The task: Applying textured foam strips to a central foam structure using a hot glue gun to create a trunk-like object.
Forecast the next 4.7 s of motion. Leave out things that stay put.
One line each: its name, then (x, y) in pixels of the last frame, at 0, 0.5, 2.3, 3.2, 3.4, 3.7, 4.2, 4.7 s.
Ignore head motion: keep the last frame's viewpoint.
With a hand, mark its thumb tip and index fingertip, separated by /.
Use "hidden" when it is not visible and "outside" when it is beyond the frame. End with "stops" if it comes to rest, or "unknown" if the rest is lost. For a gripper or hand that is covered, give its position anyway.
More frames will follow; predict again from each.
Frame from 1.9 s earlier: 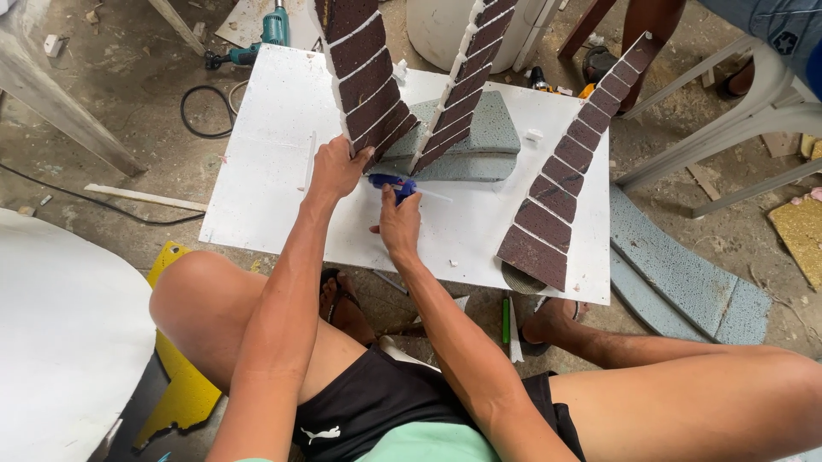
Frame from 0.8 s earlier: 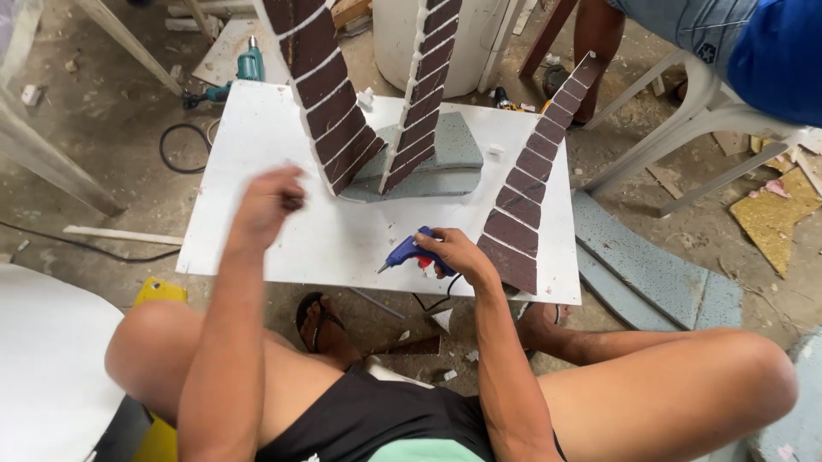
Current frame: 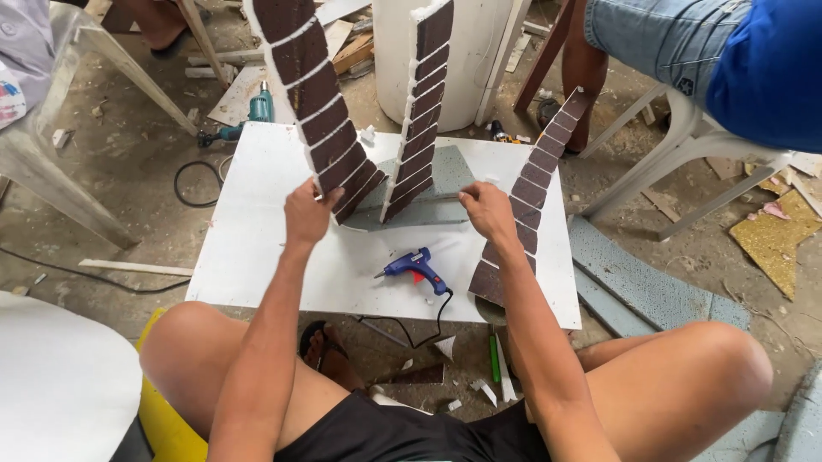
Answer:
grey foam base with two brown trunks: (398, 167) (369, 165) (379, 167) (376, 164) (375, 167) (375, 167) (375, 161) (375, 159)
long brown striped foam strip: (530, 190) (530, 190) (470, 81) (446, 69) (448, 74) (449, 74) (456, 57) (457, 51)
left hand: (347, 194)/(331, 188) (303, 175)/(291, 152) (144, 261)/(126, 268) (352, 216)/(351, 220) (387, 260)/(388, 263) (346, 290)/(339, 306) (371, 208)/(355, 185) (363, 208)/(355, 204)
right hand: (460, 196)/(465, 191) (507, 204)/(507, 205) (447, 168)/(455, 136) (433, 172)/(441, 161) (433, 173)/(440, 160) (434, 173)/(442, 161) (430, 182)/(439, 168) (432, 181)/(440, 170)

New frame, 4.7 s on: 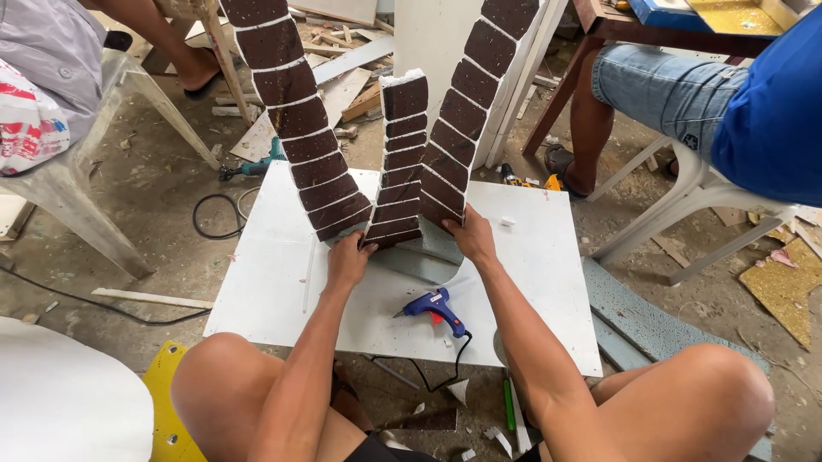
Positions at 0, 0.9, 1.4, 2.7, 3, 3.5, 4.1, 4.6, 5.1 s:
long brown striped foam strip: (467, 103) (456, 102) (457, 107) (458, 99) (454, 98) (446, 110) (459, 108) (457, 110) (459, 115)

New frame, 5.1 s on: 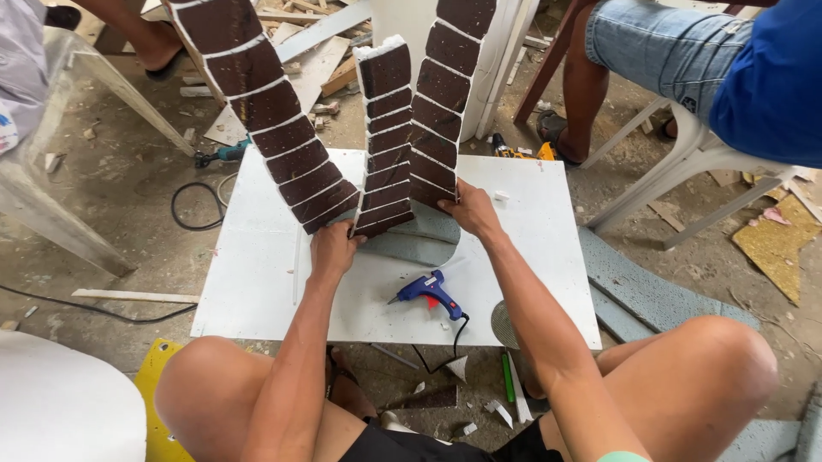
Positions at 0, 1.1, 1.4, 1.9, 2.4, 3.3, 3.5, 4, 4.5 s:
grey foam base with two brown trunks: (376, 182) (377, 186) (378, 185) (378, 185) (379, 183) (380, 186) (380, 184) (383, 185) (387, 196)
long brown striped foam strip: (444, 87) (446, 81) (446, 78) (446, 79) (447, 78) (480, 88) (477, 88) (480, 89) (466, 79)
left hand: (363, 237)/(356, 233) (363, 240)/(357, 239) (363, 239)/(357, 240) (363, 240)/(357, 239) (364, 238)/(358, 240) (365, 239)/(358, 238) (366, 239)/(359, 238) (366, 238)/(360, 235) (377, 263)/(371, 257)
right hand: (438, 205)/(442, 192) (442, 204)/(445, 191) (441, 204)/(443, 188) (441, 205)/(443, 187) (441, 203)/(444, 188) (450, 211)/(457, 202) stops

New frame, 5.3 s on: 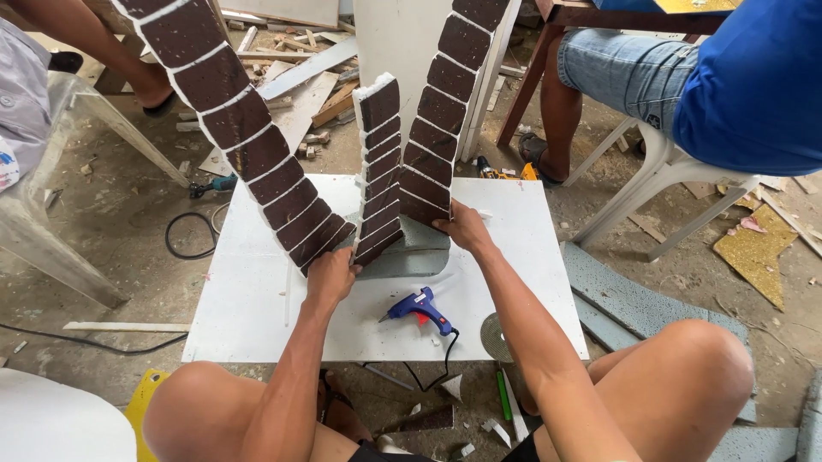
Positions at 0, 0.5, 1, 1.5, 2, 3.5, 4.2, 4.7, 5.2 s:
grey foam base with two brown trunks: (369, 210) (370, 211) (371, 211) (370, 212) (368, 215) (315, 194) (314, 203) stops
long brown striped foam strip: (442, 107) (442, 107) (442, 106) (432, 105) (409, 93) (435, 104) (421, 129) (388, 140) (372, 150)
left hand: (359, 270)/(353, 264) (358, 271)/(352, 265) (360, 272)/(354, 267) (359, 269)/(353, 264) (360, 269)/(353, 264) (309, 244)/(308, 237) (286, 228)/(292, 215) (349, 261)/(345, 257) (394, 235)/(369, 211)
right hand: (434, 225)/(439, 214) (433, 227)/(438, 215) (434, 227)/(439, 216) (433, 222)/(434, 210) (430, 202)/(422, 192) (415, 215)/(421, 208) (388, 230)/(399, 232) (387, 246)/(394, 243) (390, 266)/(392, 262)

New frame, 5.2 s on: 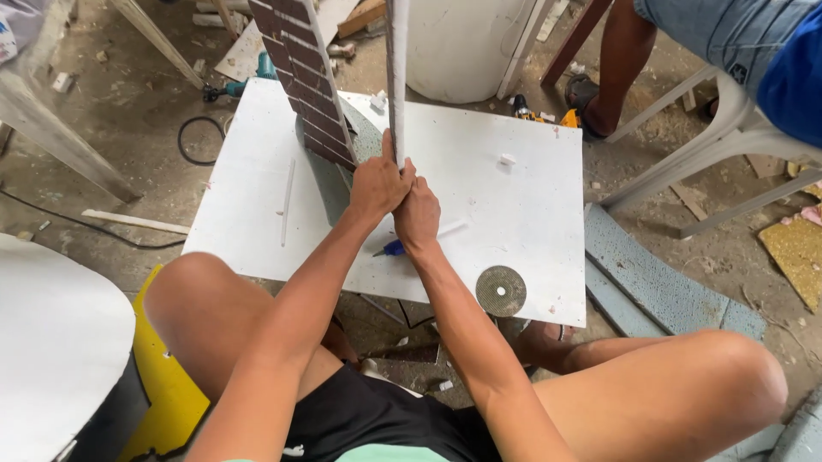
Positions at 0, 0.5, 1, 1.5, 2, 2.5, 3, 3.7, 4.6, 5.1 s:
long brown striped foam strip: (397, 58) (406, 59) (382, 58) (375, 56) (371, 55) (380, 55) (380, 57) (376, 50) (370, 47) (361, 51)
left hand: (409, 163)/(386, 132) (406, 159)/(389, 126) (407, 165)/(390, 132) (406, 168)/(386, 138) (403, 163)/(389, 145) (403, 163)/(388, 137) (404, 164)/(388, 135) (407, 167)/(395, 155) (405, 166)/(391, 164) (405, 166)/(391, 163)
right hand: (400, 196)/(403, 193) (455, 238)/(457, 229) (482, 297)/(514, 266) (488, 285)/(519, 268) stops

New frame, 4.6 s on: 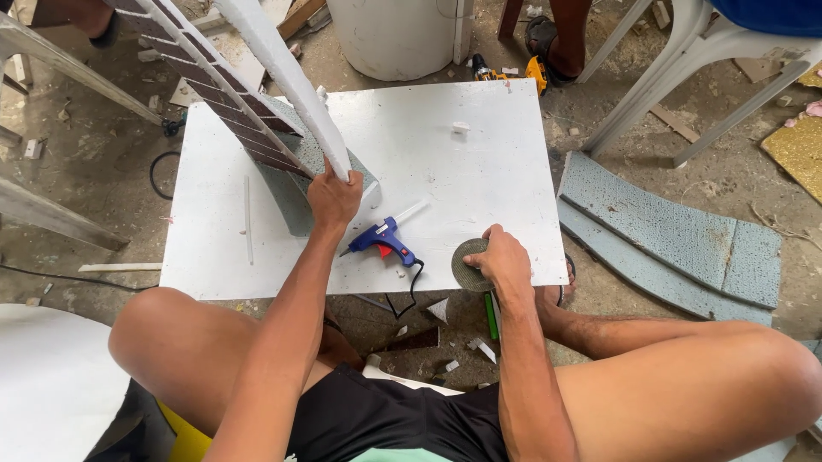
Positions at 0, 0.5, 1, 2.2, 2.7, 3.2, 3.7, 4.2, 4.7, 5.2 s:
long brown striped foam strip: (279, 62) (270, 68) (267, 67) (274, 67) (270, 68) (266, 72) (266, 76) (274, 75) (274, 72) (292, 84)
round grey cutting disc: (475, 264) (474, 263) (475, 264) (473, 263) (475, 264) (474, 264) (474, 265) (469, 213) (346, 129) (336, 135)
left hand: (350, 170)/(337, 171) (349, 170)/(336, 171) (348, 171)/(336, 172) (349, 168)/(339, 171) (347, 169)/(337, 172) (347, 174)/(336, 178) (347, 174)/(337, 177) (344, 180)/(329, 166) (345, 183)/(325, 163) (349, 182)/(322, 156)
right hand: (466, 264)/(486, 246) (465, 264)/(485, 245) (464, 263)/(485, 246) (464, 264)/(485, 245) (464, 263)/(486, 246) (464, 264)/(485, 246) (465, 264)/(486, 246) (465, 200)/(473, 204) (349, 117)/(357, 120) (340, 133)/(347, 130)

